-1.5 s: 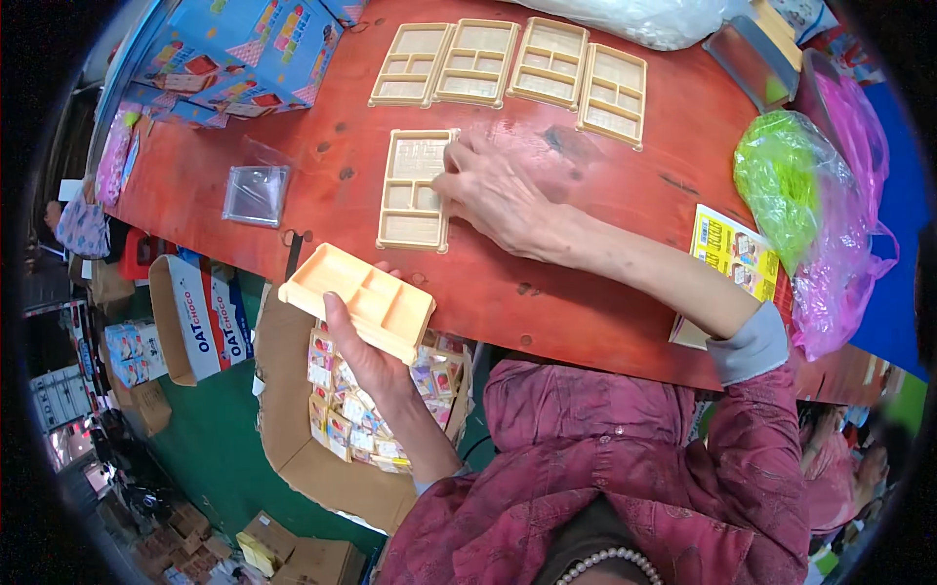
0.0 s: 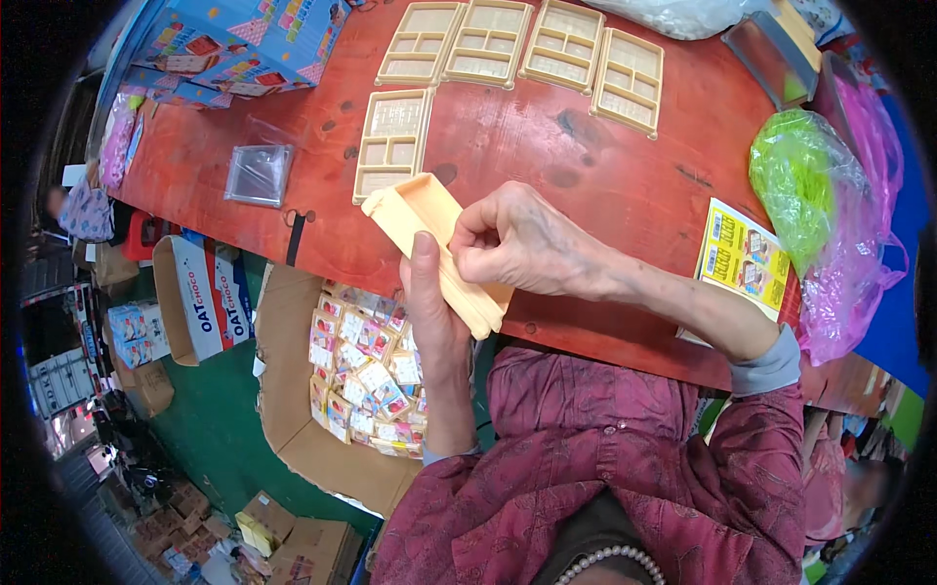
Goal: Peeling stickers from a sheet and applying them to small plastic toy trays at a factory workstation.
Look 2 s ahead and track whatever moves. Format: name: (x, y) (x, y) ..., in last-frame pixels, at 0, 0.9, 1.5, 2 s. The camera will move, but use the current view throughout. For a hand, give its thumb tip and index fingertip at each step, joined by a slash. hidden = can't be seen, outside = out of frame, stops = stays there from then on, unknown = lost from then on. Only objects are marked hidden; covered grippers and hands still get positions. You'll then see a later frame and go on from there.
stack of beige plastic trays: (436, 254) (394, 266) (420, 253) (451, 258)
beige plastic compartment tray: hidden (482, 159) (461, 145) (461, 145)
left hand: (411, 236)/(435, 207) (354, 258)/(396, 225) (391, 266)/(425, 213) (470, 266)/(427, 203)
right hand: (471, 262)/(477, 266) (484, 162)/(493, 159) (437, 239)/(437, 243) (475, 248)/(474, 267)

